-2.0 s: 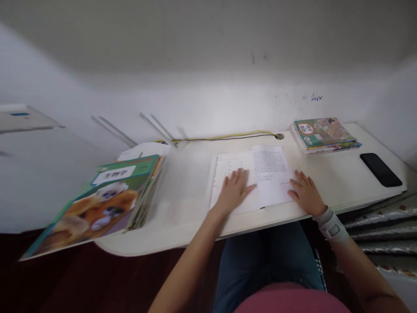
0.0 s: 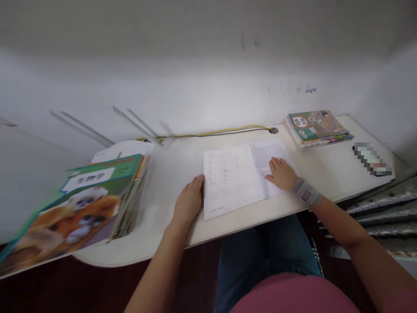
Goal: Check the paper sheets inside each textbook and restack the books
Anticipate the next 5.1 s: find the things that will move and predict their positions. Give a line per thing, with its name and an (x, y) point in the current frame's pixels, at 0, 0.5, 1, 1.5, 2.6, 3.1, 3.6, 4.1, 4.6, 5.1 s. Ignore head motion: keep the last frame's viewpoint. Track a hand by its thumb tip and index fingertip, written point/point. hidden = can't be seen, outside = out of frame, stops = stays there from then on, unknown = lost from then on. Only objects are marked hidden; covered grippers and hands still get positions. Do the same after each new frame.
blue physics textbook: (250, 177) (254, 172) (257, 174) (257, 175) (281, 171) (280, 172) (283, 178) (274, 179) stops
left hand: (199, 188)/(203, 178) (199, 189)/(206, 178) (207, 191)/(212, 178) (212, 185)/(215, 184) (266, 195)/(257, 181) (266, 195)/(257, 181) (267, 200)/(261, 184) (230, 192)/(226, 176) (222, 186)/(217, 175) (213, 183)/(211, 175)
right hand: (265, 176)/(269, 162) (271, 174)/(274, 161) (270, 178)/(268, 170) (256, 216)/(259, 187) unknown

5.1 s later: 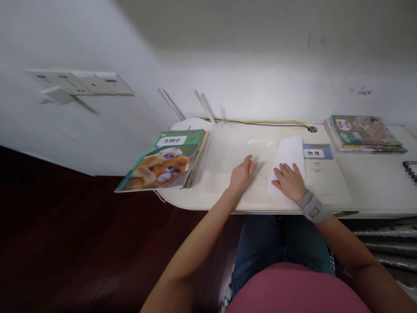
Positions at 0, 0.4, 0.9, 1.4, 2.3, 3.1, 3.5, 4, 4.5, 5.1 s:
blue physics textbook: (307, 172) (304, 173) (298, 174) (297, 173) (298, 172) (300, 172) (300, 171) (296, 173) stops
left hand: (254, 163)/(252, 157) (259, 165)/(256, 158) (272, 181)/(273, 172) (271, 180)/(271, 170) (276, 194)/(269, 192) (269, 194)/(269, 195) (289, 200)/(289, 182) (285, 201)/(287, 185) (237, 201)/(243, 190) (239, 201)/(244, 191)
right hand: (274, 180)/(275, 169) (268, 199)/(264, 186) (274, 200)/(268, 190) (290, 211)/(281, 185) (279, 206)/(269, 197) (275, 218)/(265, 200) (292, 154)/(292, 143) (282, 154)/(281, 144) (275, 188)/(267, 182) (270, 221)/(252, 204)

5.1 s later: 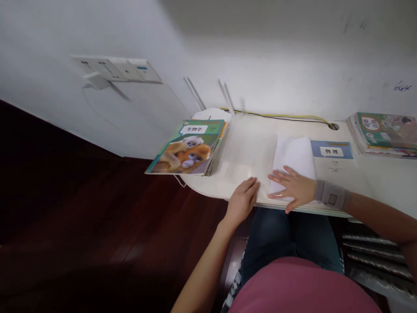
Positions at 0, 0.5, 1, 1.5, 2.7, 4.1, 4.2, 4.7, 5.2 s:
blue physics textbook: (314, 170) (314, 171) (313, 170) (309, 170) (310, 172) (346, 175) (351, 175) (339, 172) (317, 181)
left hand: (255, 192)/(261, 184) (252, 191)/(258, 181) (322, 187)/(320, 177) (320, 194)/(319, 179) (256, 155)/(256, 148) (317, 139)/(308, 116) (337, 146)/(327, 122) (324, 151)/(314, 138) (291, 145)/(285, 150)
right hand: (285, 215)/(268, 197) (302, 179)/(294, 163) (304, 144)/(304, 136) (300, 152)/(299, 143) (287, 150)/(286, 140) (322, 197)/(322, 181) (336, 195)/(334, 183) (375, 177)/(386, 170) (345, 156)/(346, 146)

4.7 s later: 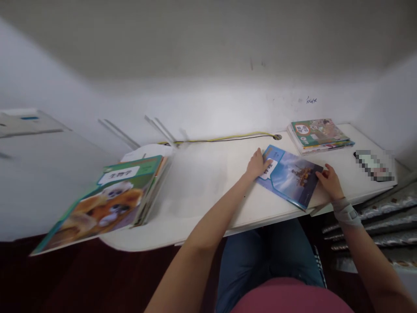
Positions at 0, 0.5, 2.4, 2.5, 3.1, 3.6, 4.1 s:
blue physics textbook: (289, 177) (274, 190) (267, 181) stops
left hand: (271, 161)/(261, 151) (241, 163)/(237, 170) (262, 168)/(259, 160) (258, 167)/(254, 160) (243, 169)/(235, 163) (238, 165)/(234, 156) (237, 163)/(234, 165)
right hand: (316, 172)/(324, 163) (290, 161)/(290, 151) unknown

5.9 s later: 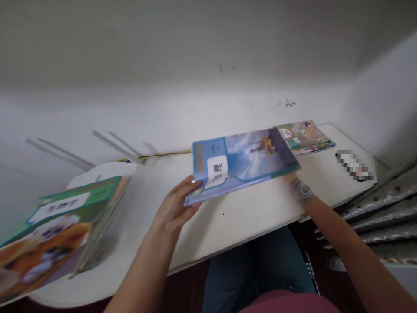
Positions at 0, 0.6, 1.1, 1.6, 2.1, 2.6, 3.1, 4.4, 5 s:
blue physics textbook: (241, 163) (301, 133) stops
green biology textbook with monkeys on the cover: (49, 235) (49, 235) (49, 235) (49, 235) (49, 235) (49, 235) (49, 235) (225, 183) (228, 200)
clear plastic book cover: hidden hidden (174, 200) (160, 202) (164, 194) (227, 201) (216, 205) (224, 208) (222, 205)
left hand: (208, 183)/(207, 176) (290, 131)/(289, 132) (232, 174)/(233, 166) (179, 222)/(179, 218) (152, 220)/(175, 215) (176, 230)/(174, 223) (140, 218)/(140, 206) (178, 205)/(192, 191) (190, 219)/(197, 217)
right hand: (272, 167)/(271, 165) (272, 170)/(269, 171) (271, 170)/(269, 172) (250, 205)/(245, 199) (238, 212)/(242, 191) (283, 207)/(275, 199) (263, 217)/(258, 204) (265, 205)/(258, 194) (270, 204)/(266, 194)

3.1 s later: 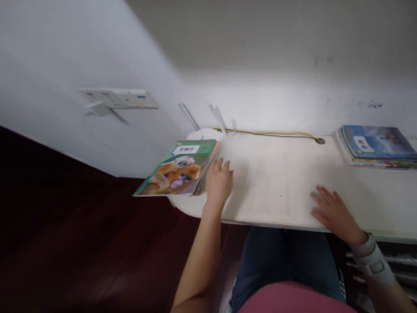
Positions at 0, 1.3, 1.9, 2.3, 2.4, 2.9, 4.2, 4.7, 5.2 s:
green biology textbook with monkeys on the cover: (179, 167) (294, 166) (280, 183) (264, 180) (264, 180) (263, 180) (273, 178) (271, 178) (270, 178)
left hand: (228, 171)/(228, 163) (269, 171)/(275, 164) (255, 186)/(258, 187) (239, 188)/(240, 187) (240, 189)/(238, 184) (242, 189)/(241, 182) (298, 194)/(291, 170) (294, 196)/(287, 170) (292, 195)/(283, 170)
right hand: (315, 210)/(311, 197) (319, 200)/(313, 188) (322, 202)/(318, 190) (322, 202)/(319, 191) (320, 202)/(318, 191) (281, 219)/(280, 202) (297, 182)/(291, 184) (289, 186)/(287, 187) (282, 191)/(282, 189)

